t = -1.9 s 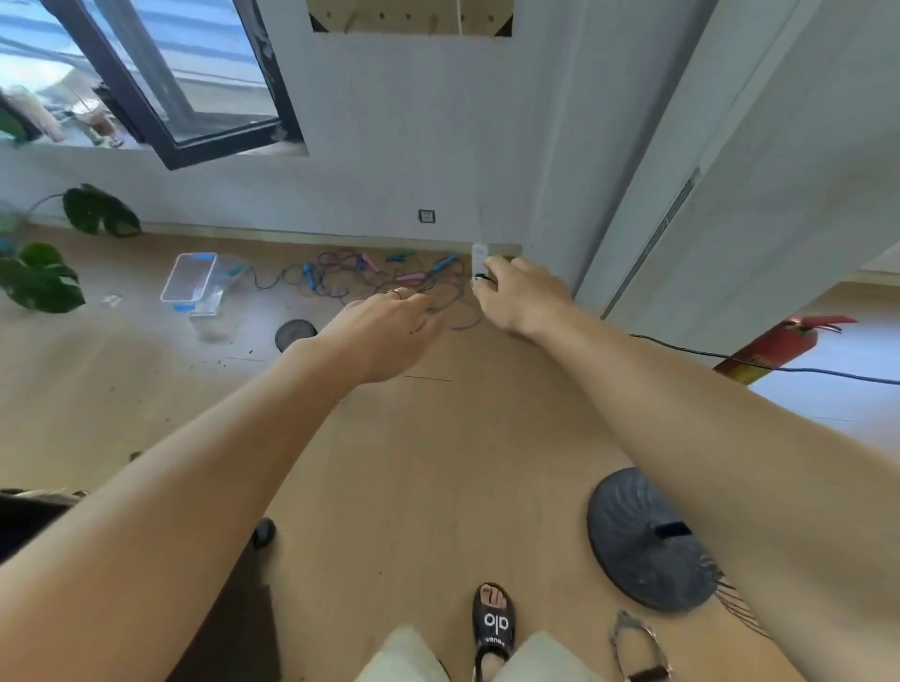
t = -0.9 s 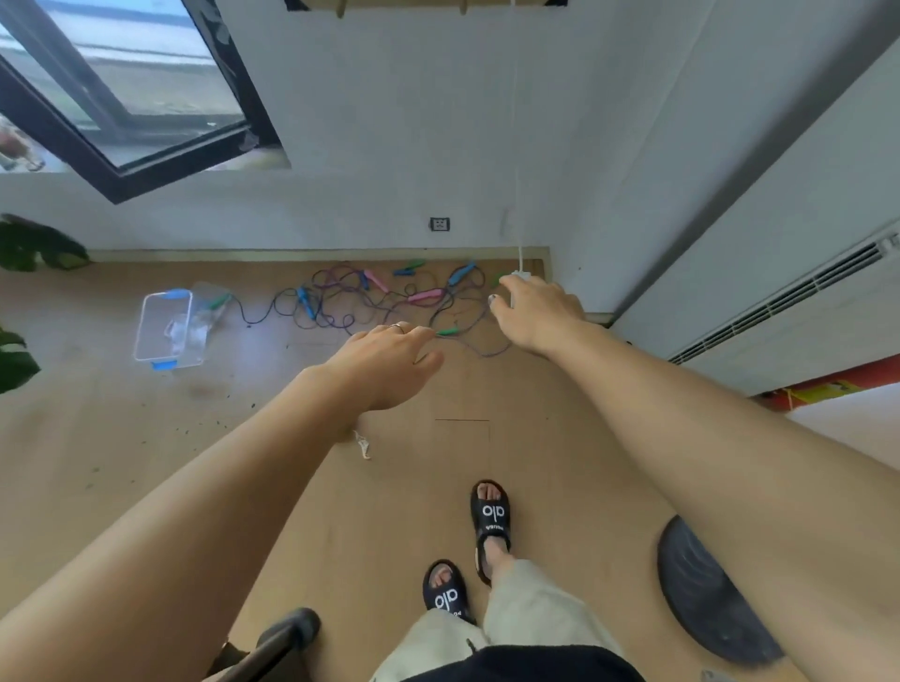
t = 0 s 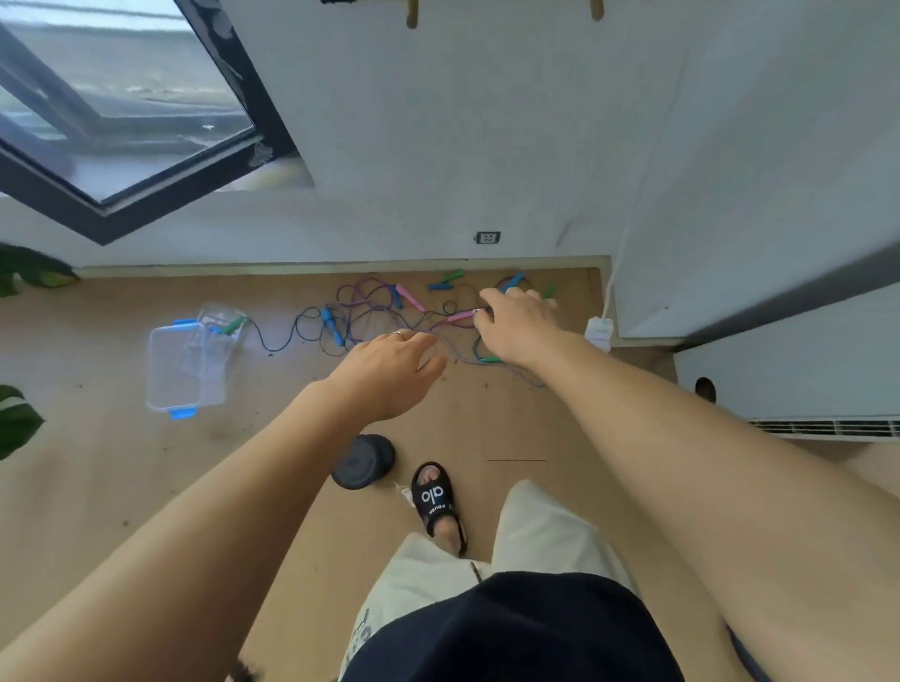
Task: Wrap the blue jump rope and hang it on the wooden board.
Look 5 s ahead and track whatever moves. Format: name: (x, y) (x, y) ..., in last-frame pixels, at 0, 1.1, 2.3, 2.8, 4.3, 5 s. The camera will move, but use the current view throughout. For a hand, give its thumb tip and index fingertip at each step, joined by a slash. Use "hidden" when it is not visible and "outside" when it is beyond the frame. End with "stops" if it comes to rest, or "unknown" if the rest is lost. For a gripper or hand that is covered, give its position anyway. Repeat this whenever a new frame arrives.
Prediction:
blue jump rope with green handles: (352, 323) (352, 323) (352, 323) (397, 316) (375, 306) (383, 290)
left hand: (442, 352)/(435, 338) (391, 243)/(399, 244) (374, 302)/(383, 297) (378, 316)/(385, 308) (377, 294)/(376, 302) (373, 289)/(366, 296)
right hand: (480, 307)/(486, 295) (444, 227)/(446, 238) (397, 312)/(404, 312) (407, 328)/(416, 322) (376, 277)/(374, 293) (384, 279)/(379, 290)

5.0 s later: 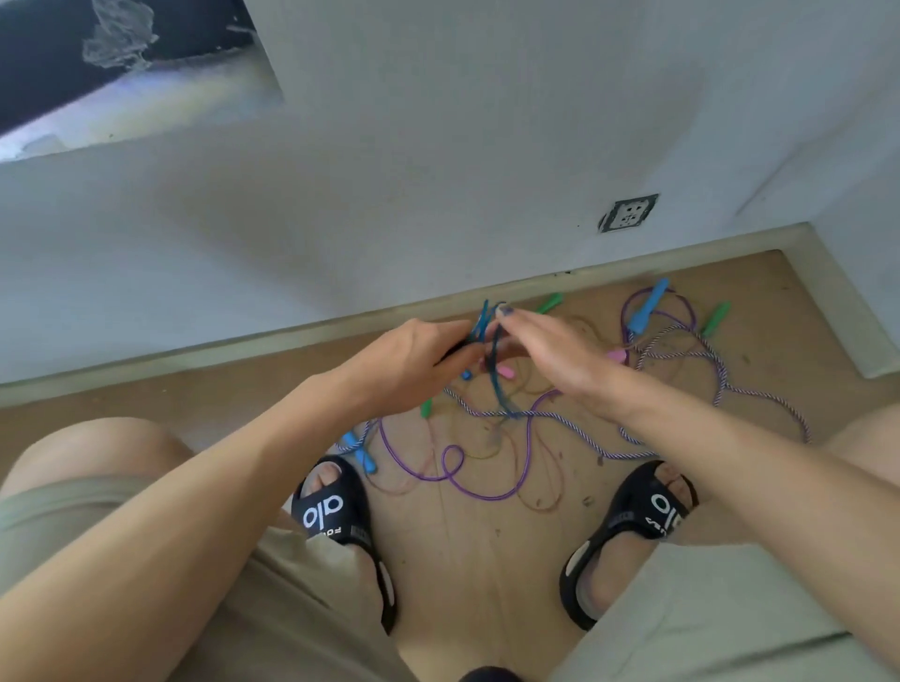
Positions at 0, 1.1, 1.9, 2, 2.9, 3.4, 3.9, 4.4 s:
blue jump rope with green handles: (485, 345) (467, 338) (484, 367) (482, 377) (503, 352) (498, 355) (493, 387) (502, 386)
left hand: (482, 342)/(466, 364) (445, 338)/(420, 357) (465, 338)/(434, 359) (473, 340)/(442, 363) (457, 332)/(437, 361) (443, 332)/(433, 360) (459, 341)/(444, 364) (448, 329)/(427, 353)
right hand: (500, 312)/(484, 345) (540, 296)/(563, 316) (494, 317)/(483, 352) (473, 332)/(482, 365) (501, 314)/(521, 334) (563, 317)/(564, 320) (488, 344)/(501, 362) (543, 391)/(536, 362)

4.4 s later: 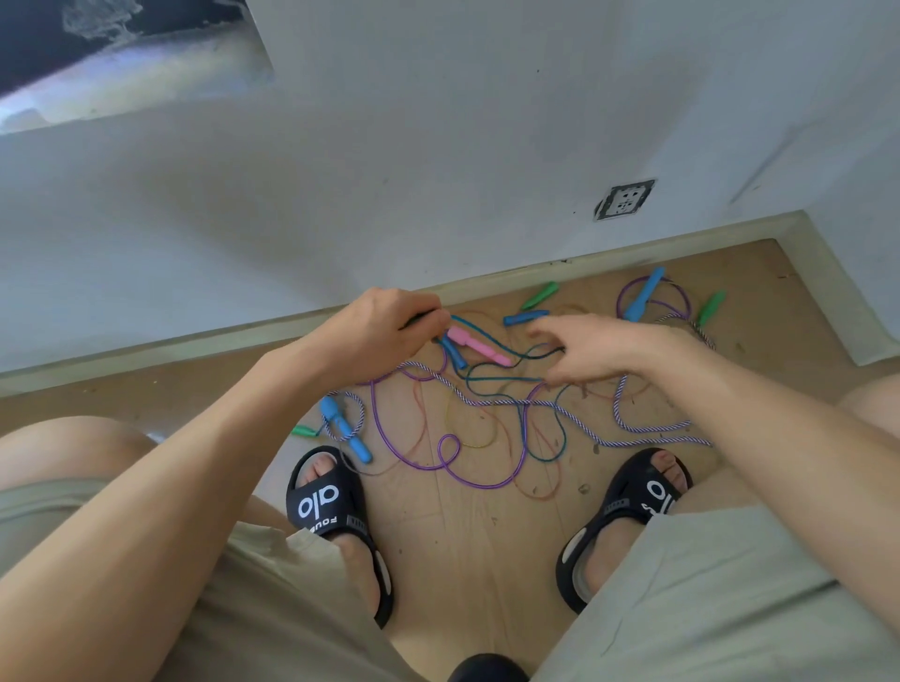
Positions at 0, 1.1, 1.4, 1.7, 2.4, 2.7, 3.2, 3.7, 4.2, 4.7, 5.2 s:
blue jump rope with green handles: (499, 366) (504, 376) (497, 378) (496, 370) (490, 380) (499, 390) (507, 381) (505, 370) (500, 370) (495, 353) (487, 348)
left hand: (443, 311)/(423, 335) (454, 309)/(435, 339) (466, 313)/(447, 345) (448, 306)/(426, 338) (453, 323)/(432, 352) (460, 324)/(440, 352) (464, 324)/(454, 349) (484, 367)/(476, 320) (495, 312)/(483, 339) (491, 332)/(460, 337) (495, 365)/(465, 354)
right hand: (540, 375)/(532, 347) (525, 367)/(508, 331) (481, 317)/(492, 332) (515, 330)/(528, 334) (511, 347)/(518, 349) (488, 370)/(471, 346) (508, 333)/(518, 338) (497, 337)/(496, 351) (503, 308)/(486, 330) (510, 307)/(504, 312) (510, 299)/(521, 317)

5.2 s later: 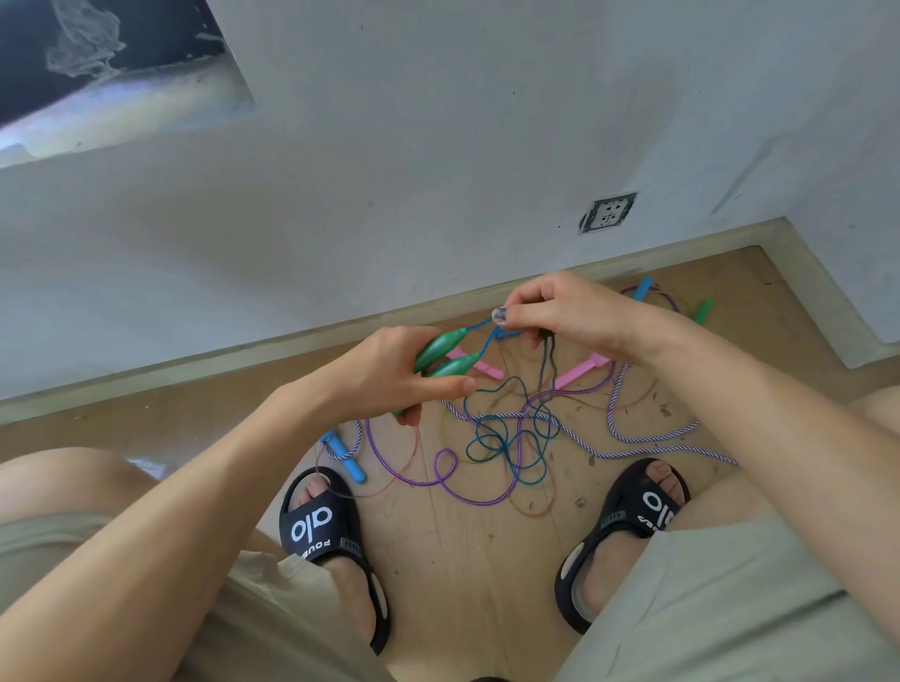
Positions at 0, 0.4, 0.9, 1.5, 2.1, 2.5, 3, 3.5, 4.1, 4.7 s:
blue jump rope with green handles: (471, 366) (459, 369) (454, 366) (449, 327) (455, 373) (485, 416) (431, 307) (441, 337) (498, 390) (416, 330)
left hand: (479, 382)/(449, 372) (457, 394)/(452, 375) (463, 376)/(438, 360) (442, 335)/(427, 355) (461, 396)/(423, 369) (496, 425)/(448, 411) (442, 304)/(413, 339) (449, 348)/(427, 336) (511, 415)/(473, 387) (394, 342)/(383, 347)
right hand: (492, 317)/(504, 334) (455, 349)/(459, 362) (453, 339)/(460, 355) (495, 284)/(498, 308) (452, 393)/(477, 408) (453, 362)/(475, 380) (461, 334)/(465, 367) (462, 317)/(491, 356) (454, 314)/(500, 343) (438, 367)/(488, 399)

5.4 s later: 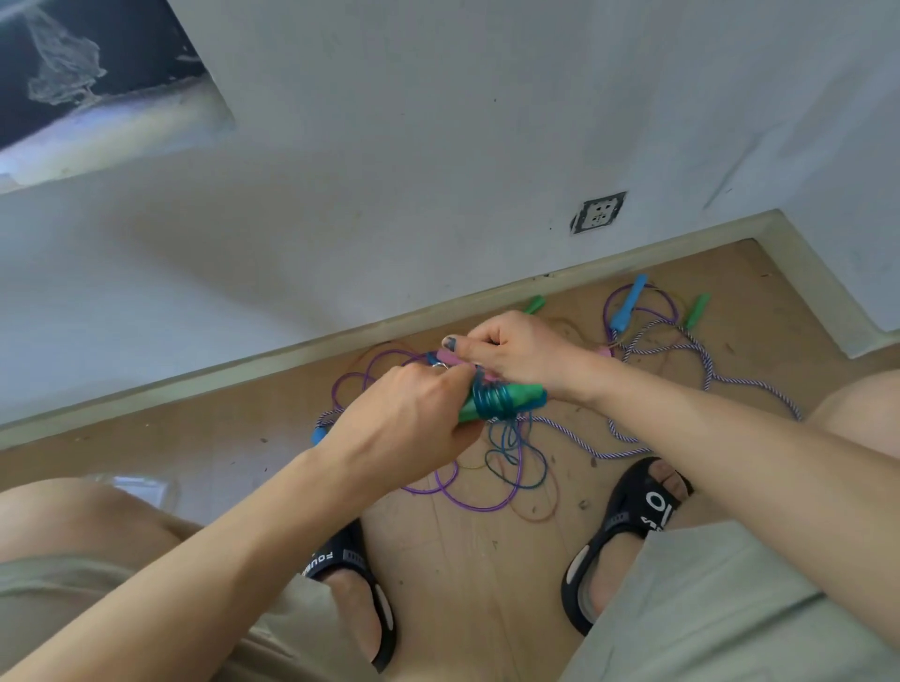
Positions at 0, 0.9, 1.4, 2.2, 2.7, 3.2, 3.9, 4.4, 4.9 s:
blue jump rope with green handles: (495, 401) (443, 362) (438, 349) (470, 400) (430, 396) (508, 466) (410, 364) (498, 450) (423, 323)
left hand: (471, 416)/(456, 398) (422, 376)/(408, 354) (420, 366)/(403, 365) (439, 402)/(434, 397) (391, 391)/(394, 378) (477, 459)/(462, 446) (386, 379)/(373, 379) (460, 458)/(450, 446) (424, 364)/(406, 381)
right hand: (444, 338)/(493, 376) (440, 333)/(446, 355) (445, 321)/(446, 341) (428, 347)/(467, 368) (423, 346)/(487, 377) (435, 375)/(496, 382) (424, 379)/(464, 396) (427, 368)/(495, 379) (455, 382)/(479, 415)

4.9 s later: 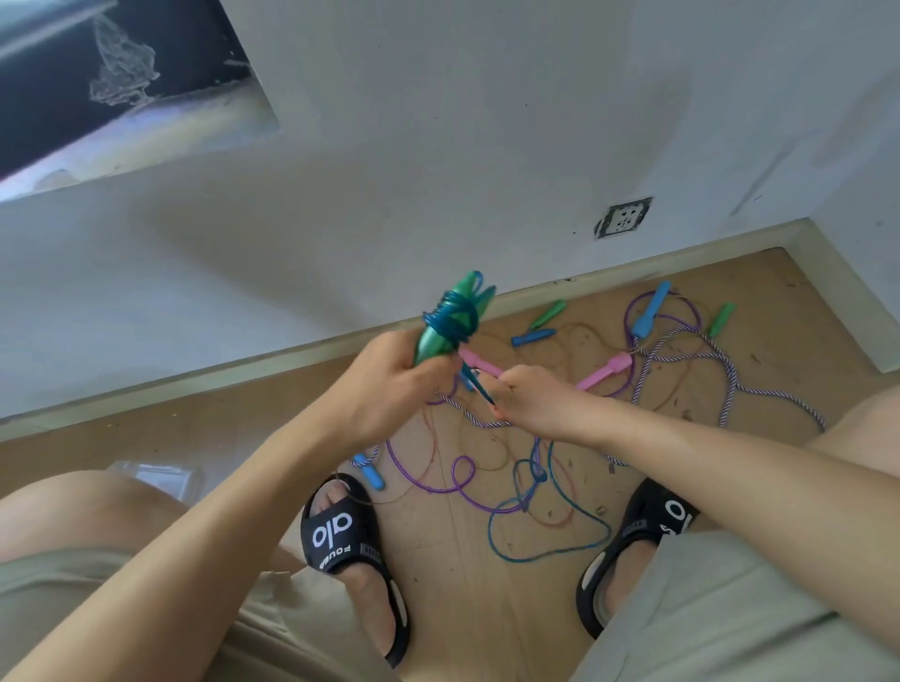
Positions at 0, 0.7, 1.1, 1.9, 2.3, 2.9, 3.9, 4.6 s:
blue jump rope with green handles: (451, 321) (495, 423) (522, 414) (470, 428) (518, 415) (417, 366) (459, 411) (409, 339)
left hand: (453, 360)/(435, 376) (464, 431)/(453, 421) (508, 434)/(505, 413) (443, 437)/(439, 423) (505, 447)/(498, 416) (400, 387)/(390, 370) (440, 434)/(455, 391) (424, 379)/(414, 369)
right hand: (479, 380)/(503, 413) (452, 329)/(511, 357) (475, 352)/(522, 383) (439, 386)/(495, 396) (455, 356)/(508, 382) (458, 353)/(521, 377) (452, 359)/(515, 383) (477, 323)/(525, 374)

